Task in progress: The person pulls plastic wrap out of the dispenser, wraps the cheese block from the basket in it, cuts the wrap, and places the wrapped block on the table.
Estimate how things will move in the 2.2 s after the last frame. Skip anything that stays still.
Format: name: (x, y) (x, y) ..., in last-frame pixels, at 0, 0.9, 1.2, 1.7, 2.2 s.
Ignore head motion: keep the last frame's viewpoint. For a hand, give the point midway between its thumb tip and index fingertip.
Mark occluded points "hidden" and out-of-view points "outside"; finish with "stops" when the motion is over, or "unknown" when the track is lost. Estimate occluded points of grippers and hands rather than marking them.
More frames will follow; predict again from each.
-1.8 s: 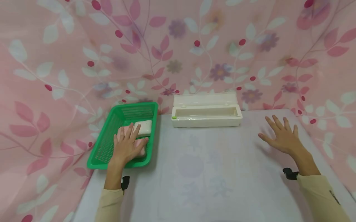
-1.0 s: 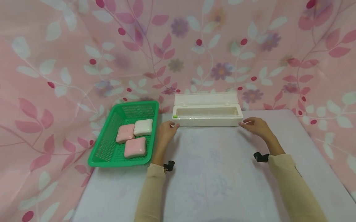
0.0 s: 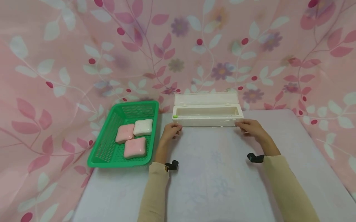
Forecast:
clear plastic wrap sheet: (208, 124) (209, 103) (209, 100) (211, 93) (211, 84)
left hand: (180, 127) (177, 98) (174, 92) (169, 79) (163, 61)
right hand: (236, 125) (239, 96) (241, 91) (250, 75) (262, 56)

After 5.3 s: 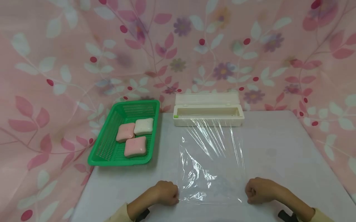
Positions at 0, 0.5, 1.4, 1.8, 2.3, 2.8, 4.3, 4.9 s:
pink cheese block: (136, 147) (136, 147) (137, 146) (137, 147) (137, 147) (129, 134) (211, 152) (211, 153)
left hand: (173, 204) (154, 163) (133, 147) (133, 148) (131, 145) (125, 134) (204, 152) (206, 152)

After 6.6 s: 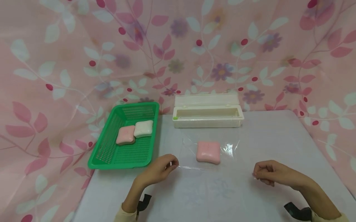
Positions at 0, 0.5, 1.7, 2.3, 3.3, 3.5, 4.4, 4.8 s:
pink cheese block: (209, 152) (209, 152) (209, 152) (209, 150) (207, 132) (206, 130) (206, 129) (204, 128)
clear plastic wrap sheet: (212, 152) (210, 147) (209, 148) (209, 147) (206, 132) (204, 130) (202, 129) (190, 126)
left hand: (176, 168) (177, 143) (180, 140) (199, 158) (196, 130) (195, 128) (185, 126) (177, 121)
right hand: (256, 178) (247, 148) (241, 141) (216, 154) (215, 131) (215, 130) (216, 124) (201, 118)

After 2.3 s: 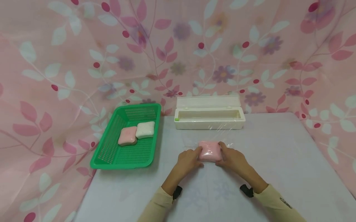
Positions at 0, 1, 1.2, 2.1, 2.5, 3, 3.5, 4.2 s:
pink cheese block: (210, 151) (208, 134) (208, 132) (207, 130) stops
clear plastic wrap sheet: (210, 147) (207, 132) (206, 130) (203, 129) (192, 126) stops
left hand: (201, 160) (197, 131) (196, 129) (186, 127) (179, 123) stops
right hand: (217, 155) (217, 133) (216, 131) (217, 126) (202, 119) (182, 115) (176, 120) (181, 120)

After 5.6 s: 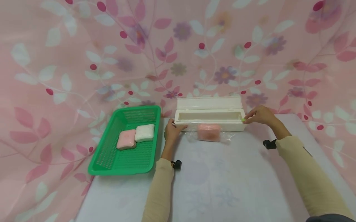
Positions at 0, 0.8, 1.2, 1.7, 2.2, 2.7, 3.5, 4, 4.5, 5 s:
pink cheese block: (209, 133) (209, 133) (209, 133) (209, 133) (209, 133) (209, 132) (209, 141) (210, 160) stops
clear plastic wrap sheet: (209, 133) (209, 133) (210, 131) (211, 131) (211, 133) (212, 133) (212, 142) (213, 172) stops
left hand: (181, 126) (179, 126) (183, 130) (188, 132) (191, 133) (193, 130) (197, 129) (210, 142) (215, 144) (207, 182)
right hand: (243, 122) (247, 126) (237, 129) (234, 130) (228, 138) (223, 135) (217, 150) (215, 174) (216, 177) (218, 179)

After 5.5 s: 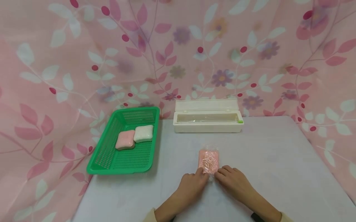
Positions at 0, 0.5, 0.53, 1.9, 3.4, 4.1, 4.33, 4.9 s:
left hand: (202, 182) (200, 173) (200, 173) (204, 172) (210, 176) (194, 166) (202, 173) (201, 171)
right hand: (216, 178) (214, 174) (214, 173) (211, 173) (232, 159) unknown

